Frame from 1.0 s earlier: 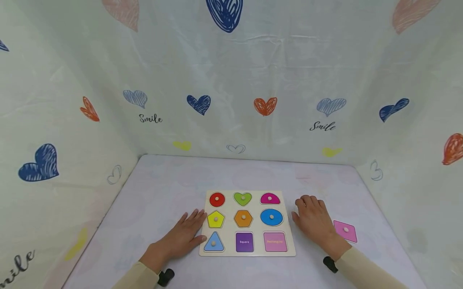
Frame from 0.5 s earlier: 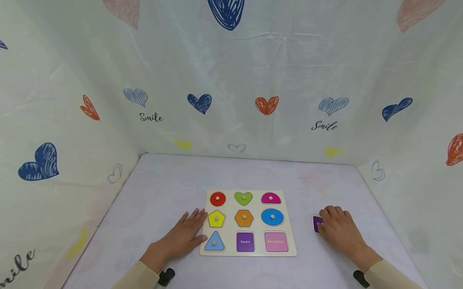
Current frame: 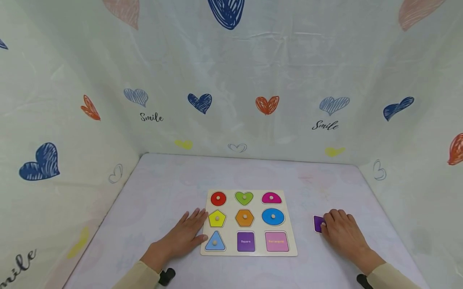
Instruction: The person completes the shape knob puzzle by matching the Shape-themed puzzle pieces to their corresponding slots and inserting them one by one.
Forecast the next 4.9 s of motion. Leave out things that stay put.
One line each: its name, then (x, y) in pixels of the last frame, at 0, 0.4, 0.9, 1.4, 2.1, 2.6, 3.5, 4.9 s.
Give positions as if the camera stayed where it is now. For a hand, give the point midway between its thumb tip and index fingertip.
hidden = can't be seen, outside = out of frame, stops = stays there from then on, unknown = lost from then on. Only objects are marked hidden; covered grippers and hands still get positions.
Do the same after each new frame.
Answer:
purple square puzzle piece: (323, 225) (323, 225) (321, 224) (309, 219) (272, 223) (255, 232) (246, 241) (245, 241)
right hand: (326, 226) (327, 227) (324, 226) (312, 220) (274, 224) (258, 232) (246, 240) (245, 241)

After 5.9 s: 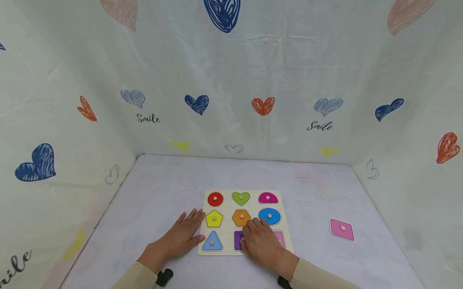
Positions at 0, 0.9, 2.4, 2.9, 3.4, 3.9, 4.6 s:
pink rectangle puzzle piece: (342, 230) (342, 230) (342, 230) (343, 229) (342, 229) (341, 228) (327, 225)
right hand: (242, 241) (259, 227) (335, 227) (345, 231) (348, 232) (346, 229) (331, 226)

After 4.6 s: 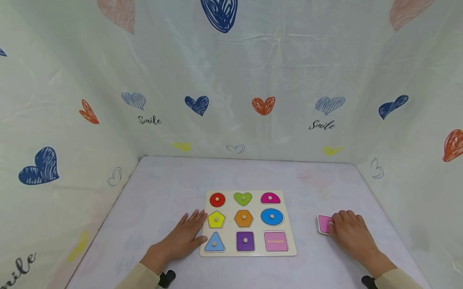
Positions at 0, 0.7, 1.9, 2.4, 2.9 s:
pink rectangle puzzle piece: (330, 226) (300, 227) (276, 240) stops
right hand: (334, 227) (302, 228) (276, 240) stops

